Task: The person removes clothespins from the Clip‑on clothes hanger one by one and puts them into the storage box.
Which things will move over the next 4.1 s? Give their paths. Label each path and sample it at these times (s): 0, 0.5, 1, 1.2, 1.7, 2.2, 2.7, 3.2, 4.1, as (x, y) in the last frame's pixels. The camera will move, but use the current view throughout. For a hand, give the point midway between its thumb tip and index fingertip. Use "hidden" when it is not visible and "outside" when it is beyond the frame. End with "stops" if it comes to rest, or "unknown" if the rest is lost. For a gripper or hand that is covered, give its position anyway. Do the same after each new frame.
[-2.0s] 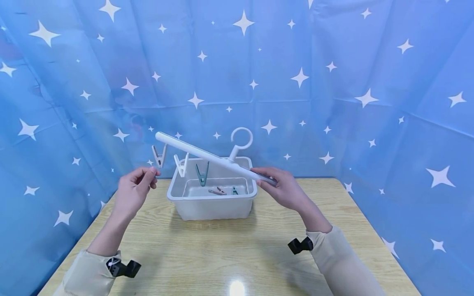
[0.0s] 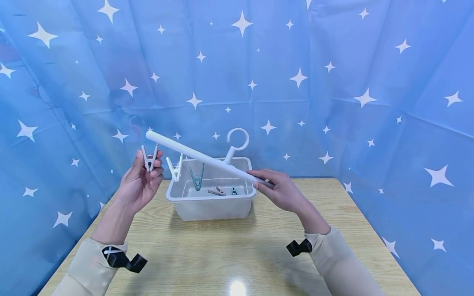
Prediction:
white clothes hanger: (213, 162) (214, 162) (214, 164) (214, 164) (213, 165) (213, 166) (213, 165) (219, 157) (222, 153)
gray clothespin: (150, 161) (152, 161) (154, 160) (155, 159) (155, 154) (155, 153) (154, 154) (156, 150) (166, 158)
white clothespin: (176, 171) (177, 171) (177, 172) (176, 173) (175, 173) (175, 175) (175, 173) (180, 162) (183, 155)
teal clothespin: (197, 180) (197, 181) (198, 182) (197, 182) (196, 182) (197, 184) (197, 183) (201, 174) (203, 168)
left hand: (154, 154) (158, 153) (161, 153) (160, 153) (162, 155) (162, 155) (161, 154) (162, 155) (171, 162)

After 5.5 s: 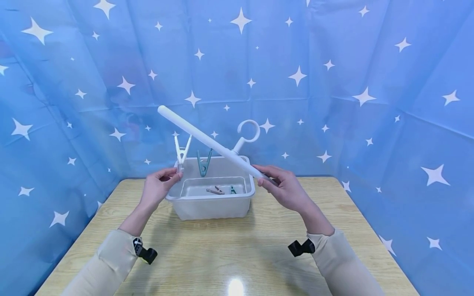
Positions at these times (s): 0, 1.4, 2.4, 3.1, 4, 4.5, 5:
gray clothespin: (179, 169) (205, 188) stops
left hand: (186, 172) (188, 172) (183, 162) (180, 156) (182, 152) (185, 150) (187, 149)

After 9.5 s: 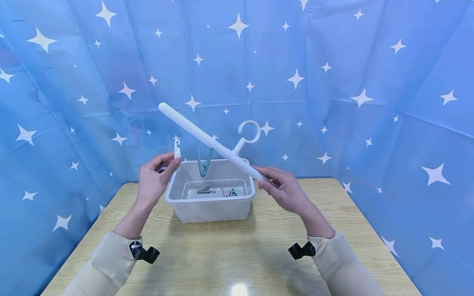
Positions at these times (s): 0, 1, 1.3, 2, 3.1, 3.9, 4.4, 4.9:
white clothespin: (177, 150) (180, 158) (181, 161) (184, 163) (183, 166) hidden hidden hidden
left hand: (184, 157) (188, 164) (190, 166) (191, 168) (187, 168) (188, 167) (195, 168) (199, 167)

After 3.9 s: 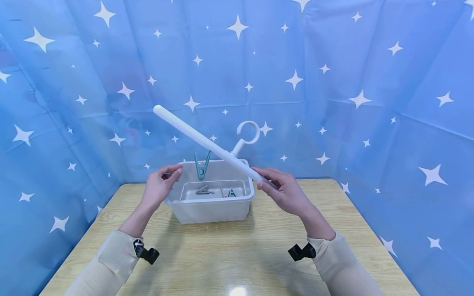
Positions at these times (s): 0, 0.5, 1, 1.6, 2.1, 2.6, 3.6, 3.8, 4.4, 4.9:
left hand: (187, 168) (194, 168) (198, 168) (201, 167) (202, 165) (204, 164) (209, 164) (209, 163) (208, 165) (210, 169)

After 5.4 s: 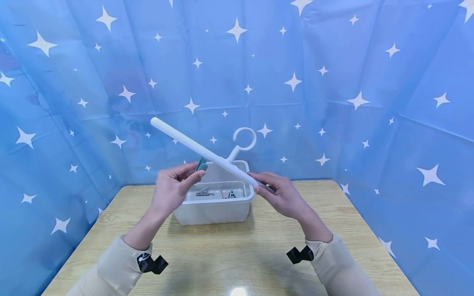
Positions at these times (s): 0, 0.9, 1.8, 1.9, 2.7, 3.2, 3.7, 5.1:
teal clothespin: (201, 166) (202, 165) (196, 161) (195, 161) (191, 164) (188, 166) (186, 168) (201, 196)
left hand: (210, 169) (209, 168) (203, 168) (202, 168) (197, 169) (195, 170) (193, 173) (192, 173)

